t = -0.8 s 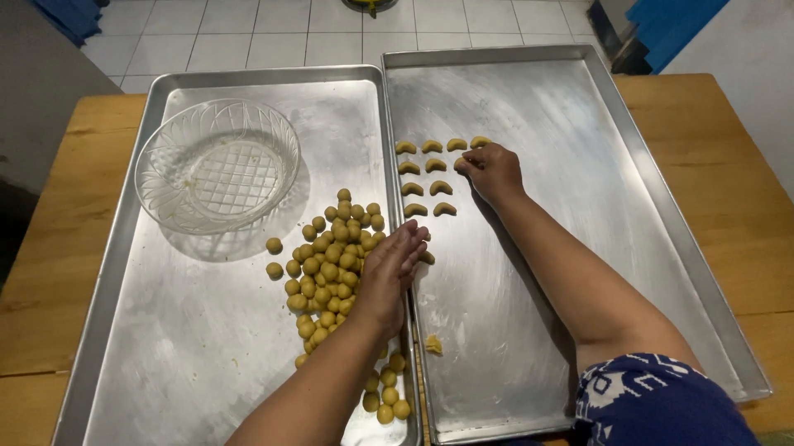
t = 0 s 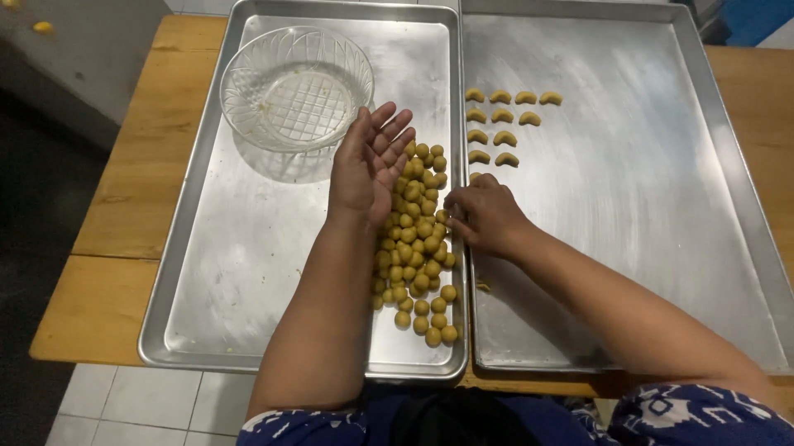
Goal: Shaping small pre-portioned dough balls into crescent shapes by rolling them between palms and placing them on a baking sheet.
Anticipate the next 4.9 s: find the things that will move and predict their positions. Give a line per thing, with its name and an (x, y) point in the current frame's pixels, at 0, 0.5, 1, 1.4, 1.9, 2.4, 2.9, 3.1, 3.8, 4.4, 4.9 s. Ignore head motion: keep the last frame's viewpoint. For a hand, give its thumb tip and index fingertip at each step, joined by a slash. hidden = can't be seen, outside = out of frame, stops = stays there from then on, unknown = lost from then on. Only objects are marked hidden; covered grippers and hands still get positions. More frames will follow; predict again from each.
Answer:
small yellow dough ball: (444, 217) (463, 195) (490, 243) (494, 247) hidden hidden hidden hidden hidden hidden hidden
left hand: (364, 111)/(393, 104) (441, 142)/(470, 146) (433, 173)/(502, 167) (436, 177)/(529, 165) (463, 226)/(538, 173) (454, 188)/(539, 184) (451, 182)/(539, 179) (454, 189)/(544, 184) (459, 185)/(541, 170) (455, 182)/(521, 157) (464, 272)/(516, 190)
right hand: (450, 223)/(450, 210) (459, 208)/(468, 194) (480, 257)/(493, 168) (477, 262)/(502, 170) (495, 258)/(531, 158) (457, 320)/(496, 192) (469, 311)/(500, 196) (495, 266)/(535, 161) (510, 270)/(539, 166) (500, 274)/(543, 165) (488, 305)/(519, 189)

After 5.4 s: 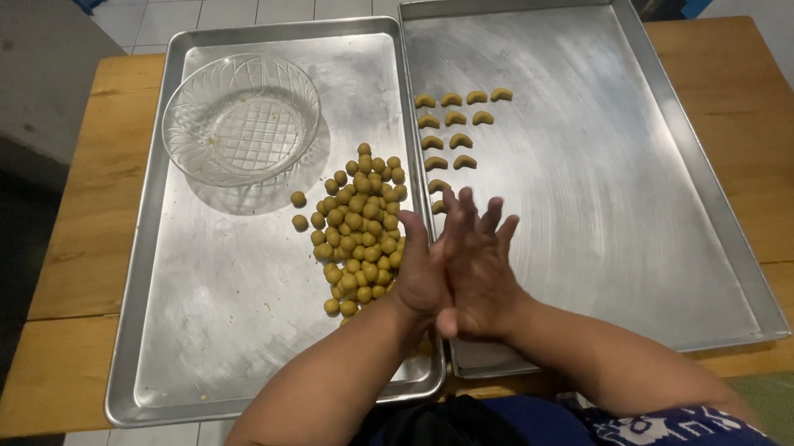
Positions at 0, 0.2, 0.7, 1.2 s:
left hand: (397, 208)/(488, 191) (401, 210)/(490, 176) (415, 205)/(488, 174) (417, 310)/(460, 202)
right hand: (442, 334)/(453, 206) (468, 276)/(493, 159) (449, 317)/(472, 186) (463, 278)/(496, 165)

